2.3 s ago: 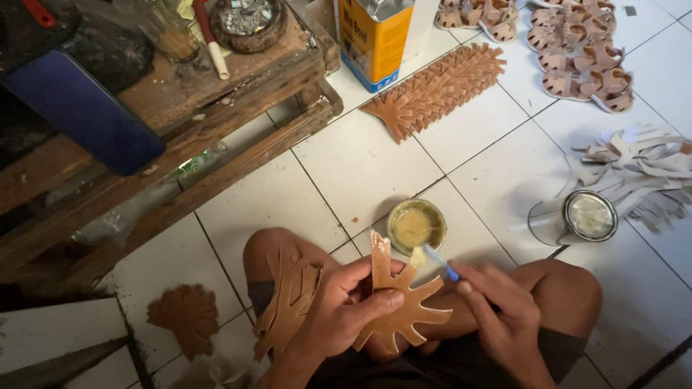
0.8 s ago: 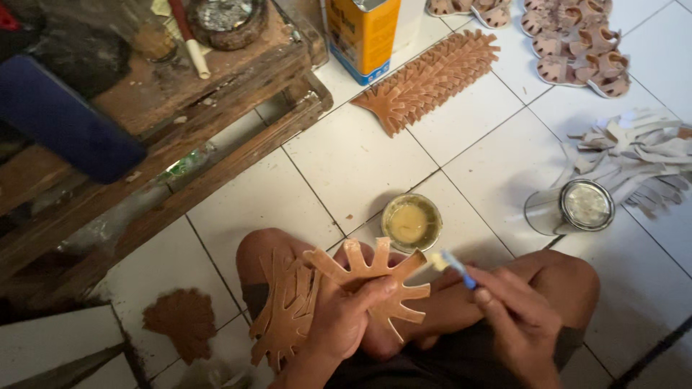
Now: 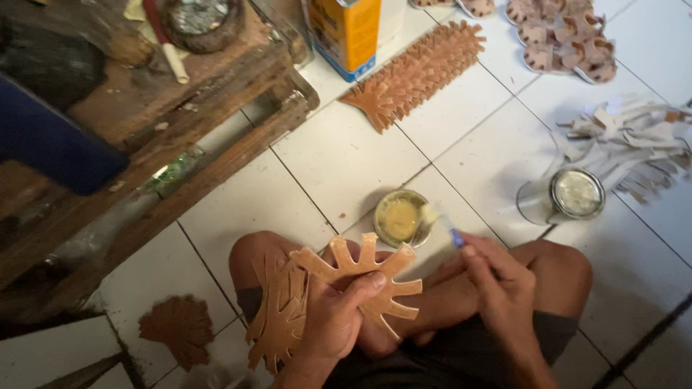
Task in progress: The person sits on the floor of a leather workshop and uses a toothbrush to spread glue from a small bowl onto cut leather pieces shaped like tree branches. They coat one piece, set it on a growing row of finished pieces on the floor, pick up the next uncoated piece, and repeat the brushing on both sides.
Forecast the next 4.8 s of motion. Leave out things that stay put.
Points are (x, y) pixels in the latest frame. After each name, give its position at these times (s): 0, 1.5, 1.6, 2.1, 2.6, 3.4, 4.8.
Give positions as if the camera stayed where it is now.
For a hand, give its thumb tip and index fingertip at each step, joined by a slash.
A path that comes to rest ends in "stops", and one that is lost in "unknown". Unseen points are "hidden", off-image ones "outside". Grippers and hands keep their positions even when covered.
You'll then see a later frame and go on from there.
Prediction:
blue toothbrush: (451, 230) (434, 235) (444, 234) (456, 235) (427, 232) (466, 194) (459, 173)
branch-shaped brown leather piece: (365, 281) (354, 232) (350, 231) (361, 227) (339, 214) (344, 194) (368, 94)
left hand: (378, 277)/(366, 256) (373, 235)/(368, 208) (371, 232)/(368, 208) (393, 240)/(390, 217) (372, 220)/(378, 209) (367, 209)/(366, 199) (358, 103)/(361, 108)
right hand: (471, 256)/(462, 242) (452, 261)/(447, 239) (458, 260)/(452, 238) (441, 250)/(440, 248) (447, 255)/(441, 235) (478, 217)/(475, 203) (466, 179)/(460, 178)

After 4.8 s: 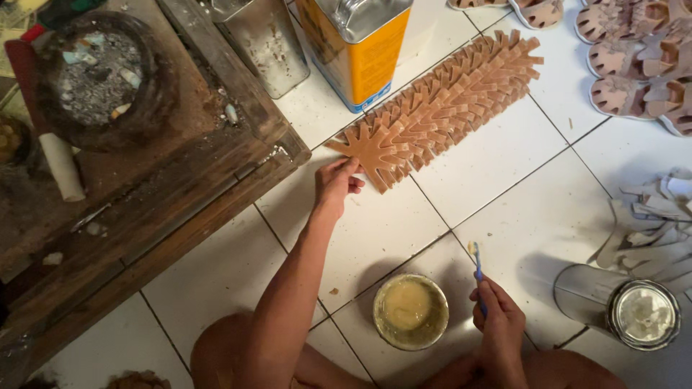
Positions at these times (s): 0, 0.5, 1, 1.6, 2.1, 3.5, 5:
blue toothbrush: (478, 272) (475, 273) (425, 310) (445, 365) hidden outside outside
left hand: (355, 159)/(359, 162) (350, 163)/(352, 165) (273, 374)/(274, 349) outside outside outside outside
right hand: (485, 286)/(478, 277) (480, 286)/(474, 277) (441, 333)/(438, 314) (480, 388)/(470, 366) outside outside outside

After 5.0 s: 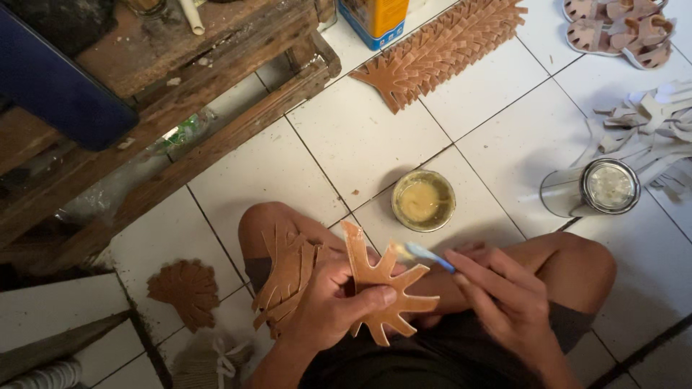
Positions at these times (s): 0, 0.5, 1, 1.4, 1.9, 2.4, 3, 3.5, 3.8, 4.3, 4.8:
blue toothbrush: (430, 257) (451, 262) (465, 260) (509, 220) (465, 258) (466, 219) (447, 246) (445, 239) (473, 222) (466, 228) (454, 251)
branch-shaped brown leather piece: (378, 294) (380, 284) (381, 279) (369, 272) (371, 270) (368, 271) (354, 252) (358, 252) (361, 257) (357, 263) (353, 248)
left hand: (388, 294)/(398, 277) (397, 283)/(406, 265) (398, 276)/(406, 260) (389, 272)/(376, 255) (390, 264)/(379, 237) (382, 265)/(379, 241) (383, 254)/(383, 235) (389, 251)/(387, 228) (394, 264)/(395, 248) (383, 266)/(381, 238) (389, 249)/(383, 225)
right hand: (462, 273)/(456, 248) (473, 283)/(467, 259) (480, 279)/(475, 256) (521, 250)/(515, 230) (480, 275)/(473, 252) (489, 253)/(482, 236) (465, 269)/(457, 245) (470, 267)/(462, 245) (487, 256)/(483, 234) (493, 252)/(488, 238) (473, 273)/(470, 252)

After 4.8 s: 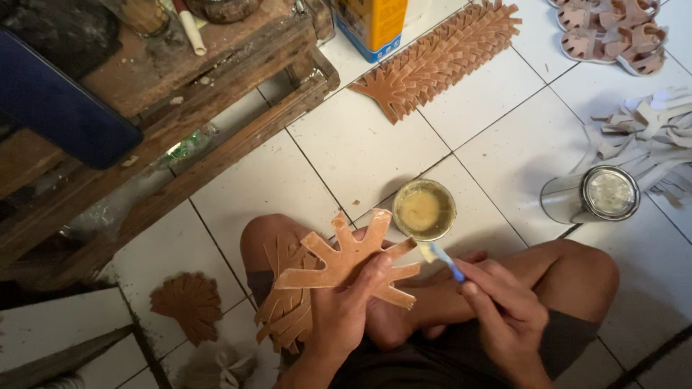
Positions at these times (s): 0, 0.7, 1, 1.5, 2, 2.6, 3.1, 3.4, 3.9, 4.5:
blue toothbrush: (449, 263) (458, 262) (433, 252) (445, 263) (430, 213) (484, 252) (472, 246) (508, 219) (456, 238) (507, 209)
branch-shaped brown leather piece: (350, 260) (350, 247) (352, 247) (354, 245) (333, 236) (366, 211) (366, 216) (365, 219) (370, 230) (370, 187)
left hand: (383, 262)/(378, 238) (378, 255)/(361, 215) (379, 254)/(365, 215) (381, 255)/(365, 216) (331, 242)/(348, 219) (383, 227)/(397, 216) (381, 229)/(392, 215) (379, 234)/(384, 214) (392, 244)/(399, 236) (376, 212)/(375, 201)
right hand: (468, 285)/(464, 263) (480, 287)/(473, 266) (453, 279)/(451, 256) (466, 283)/(458, 262) (435, 221)/(433, 209) (502, 275)/(505, 254) (485, 273)/(484, 251) (519, 242)/(515, 228) (477, 261)/(477, 238) (517, 239)/(511, 223)

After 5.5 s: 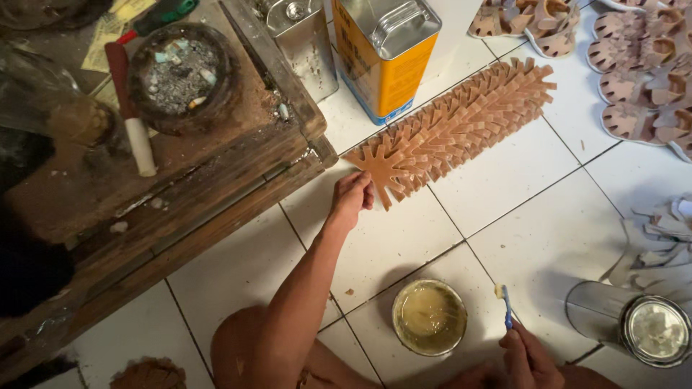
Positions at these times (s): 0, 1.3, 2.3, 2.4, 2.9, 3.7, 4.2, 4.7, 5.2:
blue toothbrush: (507, 309) (484, 306) (489, 308) (494, 303) (489, 303) (486, 305) (485, 303) (477, 311) (440, 324)
left hand: (368, 171)/(371, 183) (315, 249)/(318, 236) (343, 230)/(349, 224) (350, 198)/(355, 198) (363, 172)/(365, 178) (368, 168)/(370, 171) (364, 182)/(367, 182) (299, 362)/(305, 342) outside
right hand: (510, 337)/(513, 322) (494, 333)/(491, 319) (497, 333)/(493, 319) (501, 329)/(496, 318) (497, 328)/(495, 317) (493, 329)/(489, 317) (493, 325)/(490, 316) (487, 336)/(485, 318) (447, 341)/(440, 324)

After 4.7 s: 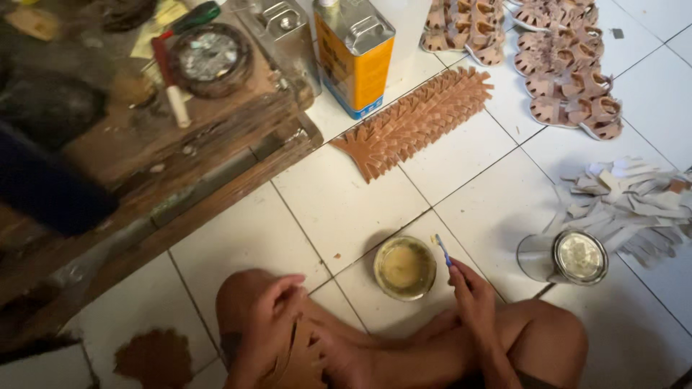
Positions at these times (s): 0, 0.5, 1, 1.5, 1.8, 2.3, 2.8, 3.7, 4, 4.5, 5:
blue toothbrush: (444, 253) (416, 268) (448, 271) (493, 276) (462, 267) (431, 282) (432, 287) (449, 337) (439, 344) (459, 341) (447, 308)
branch-shaped brown leather piece: (155, 358) (155, 358) (155, 358) (155, 358) (154, 348) (152, 349) (157, 347) (382, 374) (387, 384) (388, 358) (385, 362)
left hand: (299, 290)/(303, 279) (251, 356)/(252, 342) (216, 344)/(222, 339) (166, 357)/(146, 358) (140, 363)/(142, 360) (105, 374)/(131, 354) (154, 350)/(140, 351) (387, 377)/(398, 334) (391, 386)/(404, 340) (391, 373)/(398, 340) (389, 380)/(399, 343)
right hand: (453, 270)/(452, 259) (422, 280)/(416, 269) (485, 311)/(480, 302) (505, 306)/(497, 306) (453, 279)/(449, 275) (446, 308)/(443, 294) (447, 313)/(442, 297) (464, 359)/(460, 335) (465, 363)/(458, 336) (480, 369)/(476, 345) (473, 340)/(468, 319)

